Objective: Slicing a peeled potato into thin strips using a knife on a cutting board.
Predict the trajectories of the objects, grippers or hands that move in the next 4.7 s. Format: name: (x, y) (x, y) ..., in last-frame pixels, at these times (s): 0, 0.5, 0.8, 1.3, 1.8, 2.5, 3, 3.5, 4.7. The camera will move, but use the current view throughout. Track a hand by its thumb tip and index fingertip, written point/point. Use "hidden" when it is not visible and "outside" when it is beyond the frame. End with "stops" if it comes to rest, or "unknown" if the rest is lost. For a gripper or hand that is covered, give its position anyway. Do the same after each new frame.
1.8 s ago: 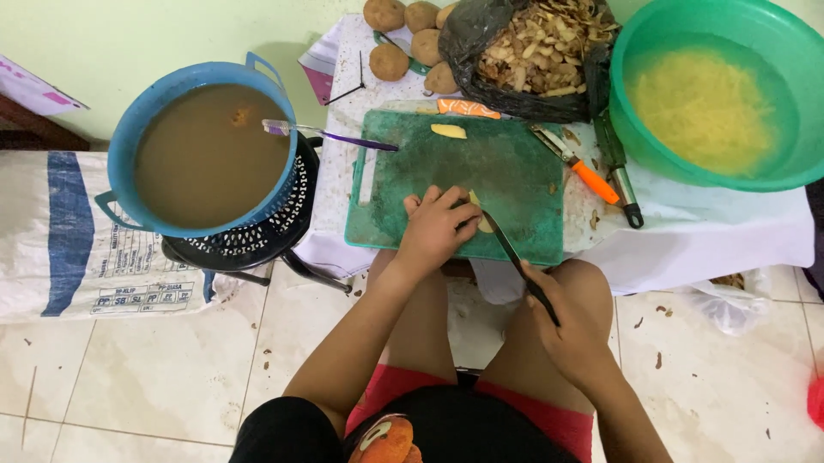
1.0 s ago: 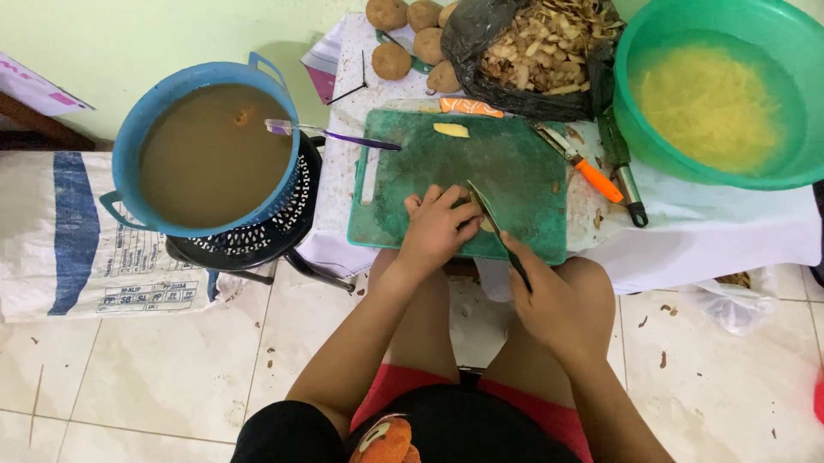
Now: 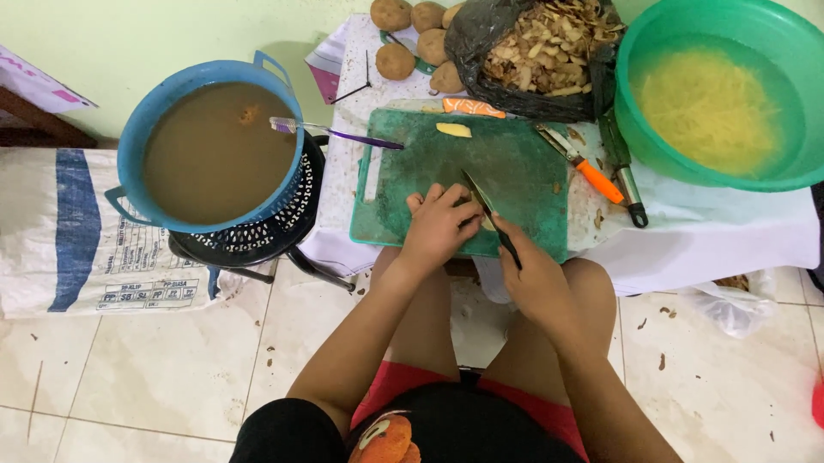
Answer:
black-handled kitchen knife: (493, 220) (506, 241) (506, 240) (512, 258) (505, 244) (515, 263) (508, 247) (507, 253) (513, 262)
right hand: (507, 248)/(497, 218) (522, 281)/(514, 250) (521, 273)/(517, 240) (526, 290)/(518, 257) (520, 272)/(516, 239) (531, 295)/(521, 265) (523, 273)/(519, 243) (518, 287)/(515, 256) (523, 298)/(518, 262)

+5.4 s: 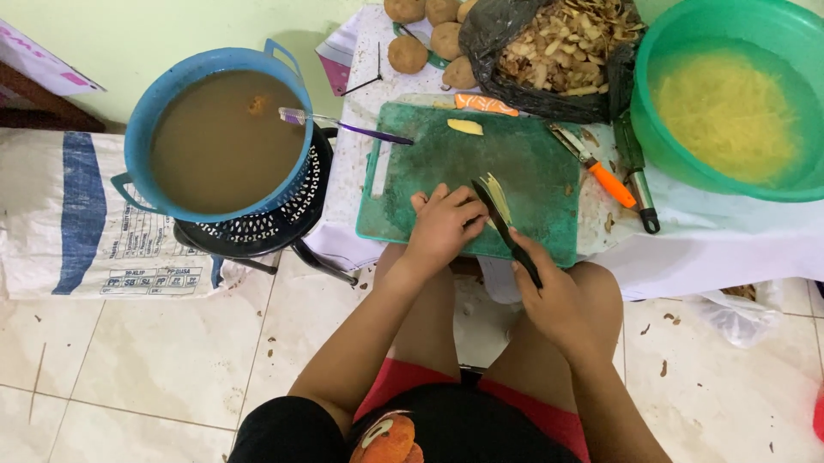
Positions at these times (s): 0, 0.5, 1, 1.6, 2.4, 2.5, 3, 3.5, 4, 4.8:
black-handled kitchen knife: (507, 235) (515, 244) (515, 249) (512, 244) (509, 245) (501, 233) (520, 249) (512, 248) (512, 243) (526, 252)
right hand: (520, 261)/(510, 229) (529, 269)/(522, 239) (529, 277)/(526, 244) (528, 270)/(524, 241) (526, 272)/(521, 240) (516, 267)/(505, 233) (532, 278)/(528, 247) (524, 282)/(517, 248) (527, 271)/(527, 239) (533, 285)/(531, 249)

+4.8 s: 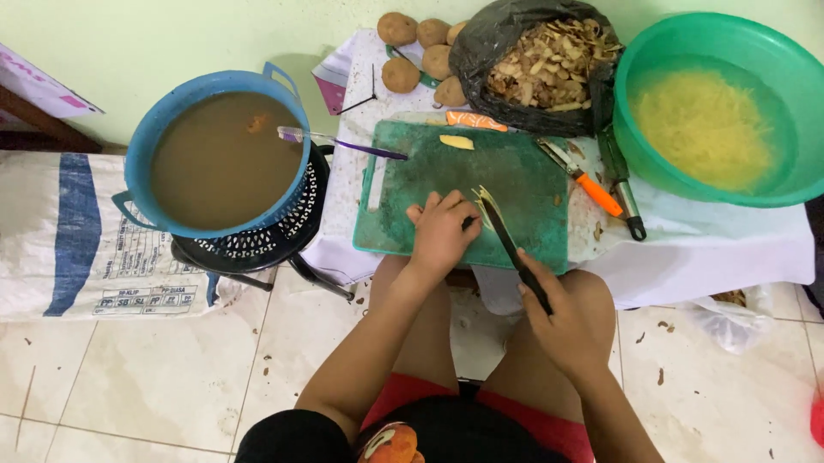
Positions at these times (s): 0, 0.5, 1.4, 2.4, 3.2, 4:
black-handled kitchen knife: (518, 257) (515, 258) (722, 147) (563, 211) (520, 255) (511, 246)
peeled potato slice: (456, 141) (456, 141) (456, 141) (478, 180) (489, 211) (492, 217)
left hand: (477, 218)/(473, 220) (481, 221)/(483, 203) (472, 212)/(460, 181) (475, 178)/(472, 174) (477, 220)/(481, 218) (484, 216)/(487, 219)
right hand: (525, 289)/(522, 254) (519, 283)/(523, 252) (719, 166)/(718, 134) (561, 243)/(567, 200) (527, 285)/(529, 253) (519, 276)/(512, 244)

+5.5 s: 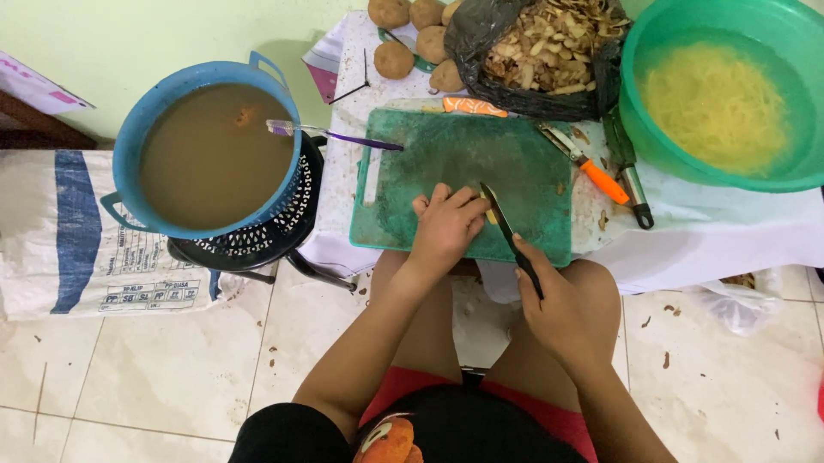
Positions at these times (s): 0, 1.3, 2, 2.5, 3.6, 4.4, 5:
black-handled kitchen knife: (512, 242) (504, 230) (517, 243) (498, 218) (503, 231) (519, 248) (517, 247)
right hand: (517, 270)/(513, 241) (516, 261)/(509, 226) (526, 275)/(523, 239) (511, 248)/(503, 214) (516, 265)/(507, 230) (530, 284)/(524, 246) (522, 278)/(518, 248)

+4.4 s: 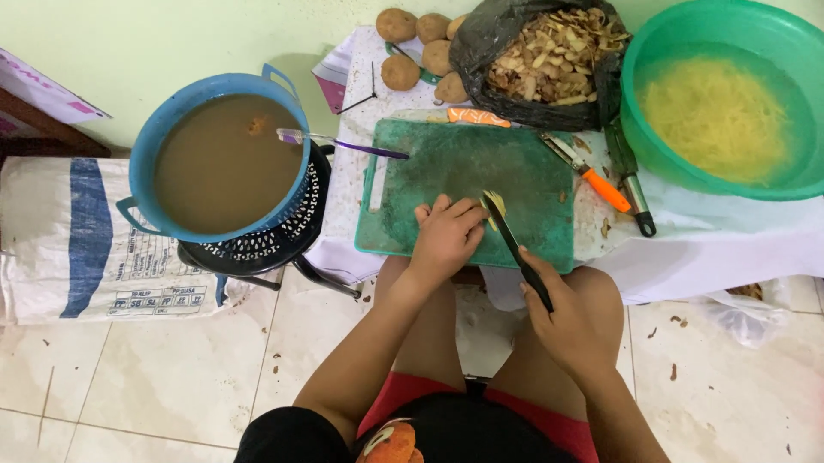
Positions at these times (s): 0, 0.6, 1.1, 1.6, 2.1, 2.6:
black-handled kitchen knife: (519, 252) (516, 251) (499, 234) (523, 268) (511, 255) (505, 244)
right hand: (529, 287)/(523, 250) (521, 281)/(518, 252) (513, 265)/(503, 233) (532, 312)/(531, 273) (526, 286)/(523, 253) (518, 277)/(509, 240)

